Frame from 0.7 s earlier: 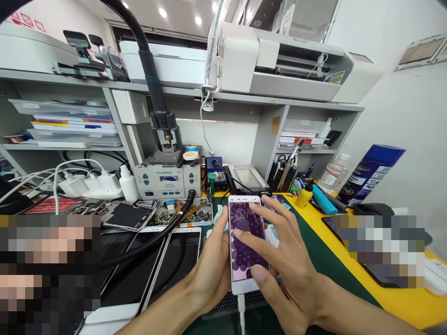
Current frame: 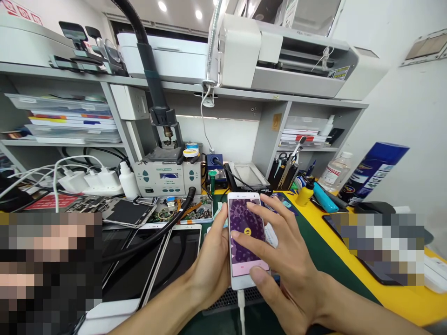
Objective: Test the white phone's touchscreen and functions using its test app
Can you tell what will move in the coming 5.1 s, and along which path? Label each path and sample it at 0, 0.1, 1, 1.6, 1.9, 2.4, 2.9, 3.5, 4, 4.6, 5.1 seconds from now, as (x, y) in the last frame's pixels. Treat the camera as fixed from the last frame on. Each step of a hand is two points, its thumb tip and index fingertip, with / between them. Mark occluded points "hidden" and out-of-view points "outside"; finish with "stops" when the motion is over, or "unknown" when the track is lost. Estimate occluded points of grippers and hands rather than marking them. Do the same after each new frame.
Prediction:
white smartphone: (247, 240) (246, 240) (243, 235) (241, 234) (242, 234) (238, 231) (235, 228) (236, 227) (239, 229) (239, 228) (238, 225)
left hand: (232, 205)/(259, 212) (232, 205)/(259, 213) (225, 202)/(253, 208) (225, 203)/(255, 209) (225, 202)/(260, 214) (222, 201)/(256, 210) (218, 200)/(254, 206) (218, 201)/(254, 209) (225, 204)/(256, 209) stops
right hand: (259, 271)/(240, 239) (259, 272)/(239, 238) (255, 280)/(233, 245) (258, 283)/(237, 254) (269, 278)/(248, 257) (278, 270)/(259, 268) (279, 268)/(262, 270) (275, 238)/(258, 212) (270, 237)/(260, 201) (271, 239)/(261, 200) (275, 216)/(259, 197)

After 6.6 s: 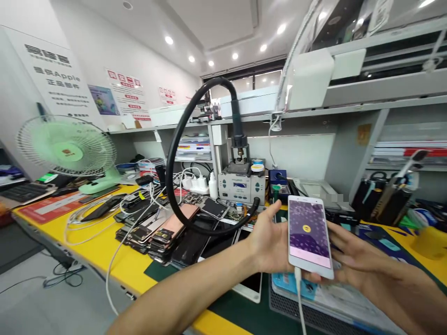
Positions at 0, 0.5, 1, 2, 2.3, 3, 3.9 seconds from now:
left hand: (279, 204)/(321, 226) (279, 208)/(318, 231) (280, 207)/(317, 233) (306, 246)/(328, 241) (307, 270)/(327, 241) (305, 268)/(327, 245) (301, 257)/(325, 243)
right hand: (340, 247)/(313, 216) (342, 257)/(317, 224) (334, 266)/(313, 227) (335, 268)/(309, 225) (339, 279)/(313, 232) (330, 273)/(312, 232) (331, 270)/(309, 231)

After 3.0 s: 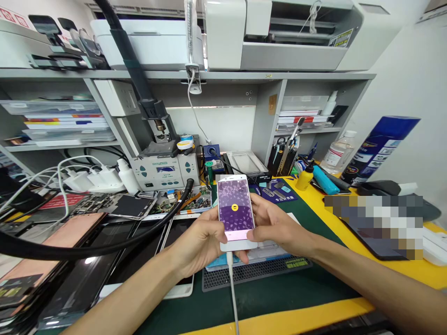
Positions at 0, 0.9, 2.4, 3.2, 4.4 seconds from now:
left hand: (228, 244)/(246, 211) (224, 234)/(244, 211) (224, 227)/(246, 212) (227, 217)/(248, 198) (230, 215)/(248, 202)
right hand: (247, 239)/(234, 203) (249, 234)/(233, 202) (246, 228)/(232, 200) (252, 228)/(232, 197) (247, 222)/(230, 198)

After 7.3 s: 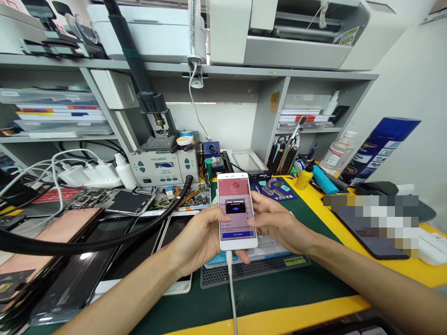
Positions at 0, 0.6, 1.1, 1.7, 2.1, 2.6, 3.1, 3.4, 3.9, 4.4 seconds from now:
left hand: (232, 217)/(246, 196) (232, 217)/(249, 196) (233, 217)/(249, 198) (232, 217)/(249, 199) (232, 216)/(246, 198) (231, 221)/(247, 202) (227, 205)/(249, 196) (228, 201)/(250, 195) (226, 199)/(249, 191) (225, 197)/(248, 190)
right hand: (246, 221)/(231, 195) (246, 220)/(231, 196) (246, 220)/(231, 195) (247, 220)/(231, 195) (247, 221)/(232, 197) (255, 234)/(233, 197) (251, 232)/(232, 195) (249, 231)/(231, 194) (246, 226)/(231, 195) (249, 214)/(232, 195)

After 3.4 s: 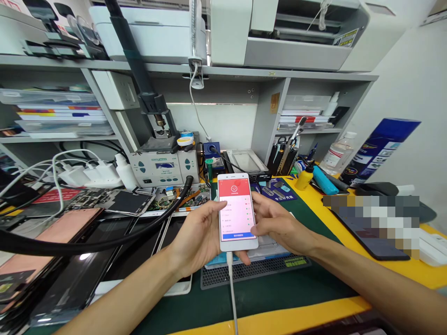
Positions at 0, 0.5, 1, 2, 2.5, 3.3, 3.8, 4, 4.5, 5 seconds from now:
left hand: (228, 201)/(250, 196) (227, 199)/(249, 192) (226, 198)/(248, 190) (230, 206)/(250, 201) (230, 205)/(250, 200) (231, 205)/(250, 201) (233, 209)/(251, 203) (237, 221)/(250, 205) stops
right hand: (249, 231)/(232, 194) (246, 226)/(232, 196) (250, 214)/(233, 195) (248, 219)/(232, 196) stops

